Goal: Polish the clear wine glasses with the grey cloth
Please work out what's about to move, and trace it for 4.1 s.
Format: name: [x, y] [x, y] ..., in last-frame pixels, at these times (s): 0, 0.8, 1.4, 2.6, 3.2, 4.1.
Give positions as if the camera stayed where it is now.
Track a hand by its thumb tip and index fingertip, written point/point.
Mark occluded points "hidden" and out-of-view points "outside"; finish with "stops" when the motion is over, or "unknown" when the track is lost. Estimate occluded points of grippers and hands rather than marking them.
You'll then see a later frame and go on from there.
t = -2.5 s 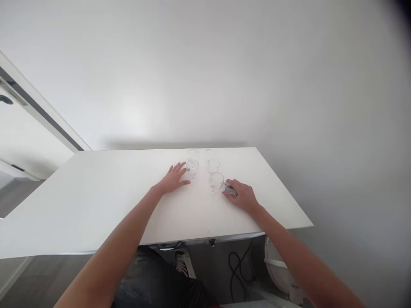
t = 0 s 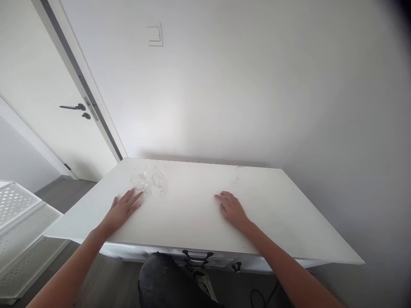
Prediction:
grey cloth: hidden hidden hidden [198, 195] [204, 202] [192, 198]
large clear wine glass: [240, 174] [213, 189] [133, 202] [139, 199] stops
left hand: [139, 203]/[142, 192] [135, 208]/[138, 200] [117, 206]/[123, 206] [170, 192]/[159, 193] [196, 204]/[189, 203] [186, 206]/[187, 204]
right hand: [223, 203]/[217, 195] [215, 208]/[205, 199] [141, 221]/[131, 214] [209, 188]/[205, 183] [207, 199]/[212, 196] [204, 192]/[198, 180]

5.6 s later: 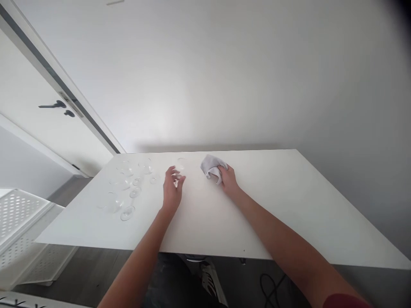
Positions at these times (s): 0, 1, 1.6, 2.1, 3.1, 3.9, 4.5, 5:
grey cloth: [213, 168] [213, 175] [213, 175] [214, 176] [214, 172] [210, 177] [215, 174] [207, 168]
small clear wine glass: [180, 169] [200, 173] [200, 175] [202, 175] [200, 174] [200, 175] [200, 174] [199, 168]
left hand: [183, 174]/[176, 166] [205, 179]/[203, 169] [205, 178]/[205, 170] [206, 178]/[208, 172] [206, 178]/[205, 167] [207, 181]/[206, 168] [206, 181]/[204, 168] [198, 168]/[202, 179]
right hand: [218, 166]/[217, 165] [216, 170]/[211, 162] [215, 172]/[207, 164] [216, 171]/[211, 166] [214, 173]/[213, 170] [211, 171]/[206, 170] [217, 162]/[217, 163] [213, 166]/[206, 166]

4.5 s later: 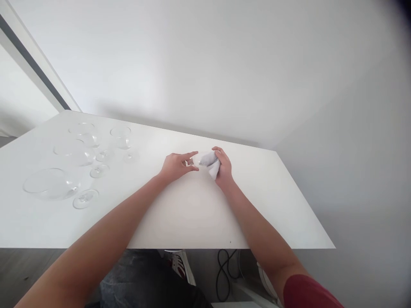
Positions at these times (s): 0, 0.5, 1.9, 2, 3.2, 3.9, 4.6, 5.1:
grey cloth: [211, 163] [205, 156] [217, 161] [214, 160] [198, 166] [202, 176] [196, 174] [197, 169]
small clear wine glass: [196, 161] [199, 154] [208, 160] [206, 158] [202, 152] [190, 157] [191, 153] [192, 150]
left hand: [198, 169]/[197, 154] [194, 154]/[194, 167] [202, 163]/[196, 174] [199, 157]/[195, 171] [198, 156]/[187, 160] [185, 146]/[193, 144] [186, 148]/[195, 149] [188, 150]/[194, 145]
right hand: [216, 151]/[214, 151] [213, 154]/[203, 152] [218, 151]/[202, 151] [213, 153]/[198, 149] [198, 159]/[191, 156] [192, 166]/[192, 177] [190, 165]/[193, 172] [191, 163]/[196, 169]

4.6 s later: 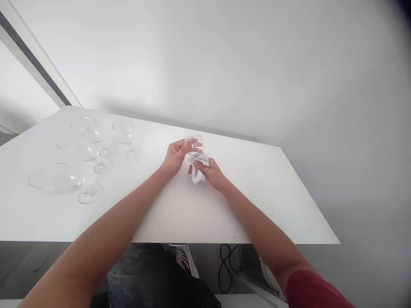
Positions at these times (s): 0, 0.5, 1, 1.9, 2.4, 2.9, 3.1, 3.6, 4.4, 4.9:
grey cloth: [199, 169] [200, 164] [215, 154] [214, 162] [207, 169] [207, 164] [199, 171] [197, 172] [209, 162] [206, 162]
small clear wine glass: [195, 147] [195, 145] [192, 142] [197, 147] [194, 147] [186, 142] [190, 145] [194, 148] [212, 142] [220, 143]
left hand: [189, 143]/[198, 143] [192, 144]/[197, 139] [190, 149]/[187, 127] [194, 155]/[195, 135] [188, 145]/[197, 136] [188, 143]/[185, 130] [193, 147]/[189, 132] [197, 150]/[195, 135] [161, 139]/[167, 154] [121, 153]/[127, 160]
right hand: [194, 160]/[196, 167] [195, 158]/[199, 164] [214, 149]/[216, 145] [210, 149]/[210, 154] [204, 154]/[200, 171] [203, 161]/[196, 155] [197, 171]/[187, 163] [197, 173]/[189, 165] [209, 165]/[207, 163] [218, 167]/[215, 166]

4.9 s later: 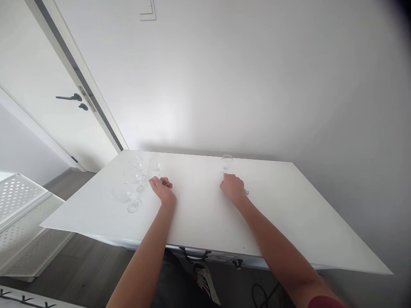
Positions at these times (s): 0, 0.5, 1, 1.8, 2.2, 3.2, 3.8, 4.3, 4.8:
grey cloth: [215, 180] [211, 180] [204, 184] [198, 183] [200, 182] [202, 181] [201, 180] [203, 180] [217, 173]
small clear wine glass: [156, 166] [158, 166] [184, 171] [189, 177] [191, 179] [194, 180] [192, 179] [195, 180] [205, 173]
left hand: [156, 176]/[159, 181] [152, 173]/[158, 167] [182, 172]/[182, 165] [194, 181]/[193, 172] [198, 182]/[195, 174] [202, 188]/[196, 175] [200, 185]/[194, 172] [196, 178]/[197, 174] [192, 178]/[191, 164]
right hand: [227, 184]/[225, 184] [211, 174]/[209, 177] [205, 183]/[206, 180] [198, 191]/[201, 167] [201, 184]/[201, 167] [207, 179]/[199, 172] [205, 180]/[198, 174] [201, 185]/[199, 171] [213, 174]/[216, 166]

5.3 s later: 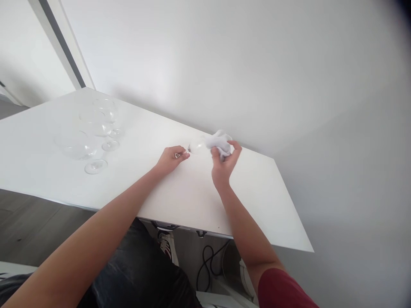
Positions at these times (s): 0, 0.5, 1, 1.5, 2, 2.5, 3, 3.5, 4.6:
grey cloth: [220, 144] [203, 146] [207, 154] [212, 154] [216, 158] [198, 154] [197, 163] [187, 162] [203, 155]
small clear wine glass: [196, 147] [197, 149] [203, 154] [203, 157] [205, 162] [193, 148] [191, 149] [183, 147] [178, 142]
left hand: [191, 154]/[184, 161] [192, 157]/[188, 167] [196, 165]/[189, 173] [198, 168]/[190, 178] [199, 172]/[191, 181] [195, 166]/[186, 171] [185, 146]/[192, 141] [184, 145]/[189, 140] [177, 142]/[176, 130]
right hand: [217, 148]/[228, 142] [208, 150]/[206, 148] [202, 153]/[207, 143] [209, 151]/[205, 144] [224, 147]/[207, 154] [190, 153]/[189, 153] [202, 145]/[191, 160] [186, 158]/[186, 152] [205, 148]/[203, 150]

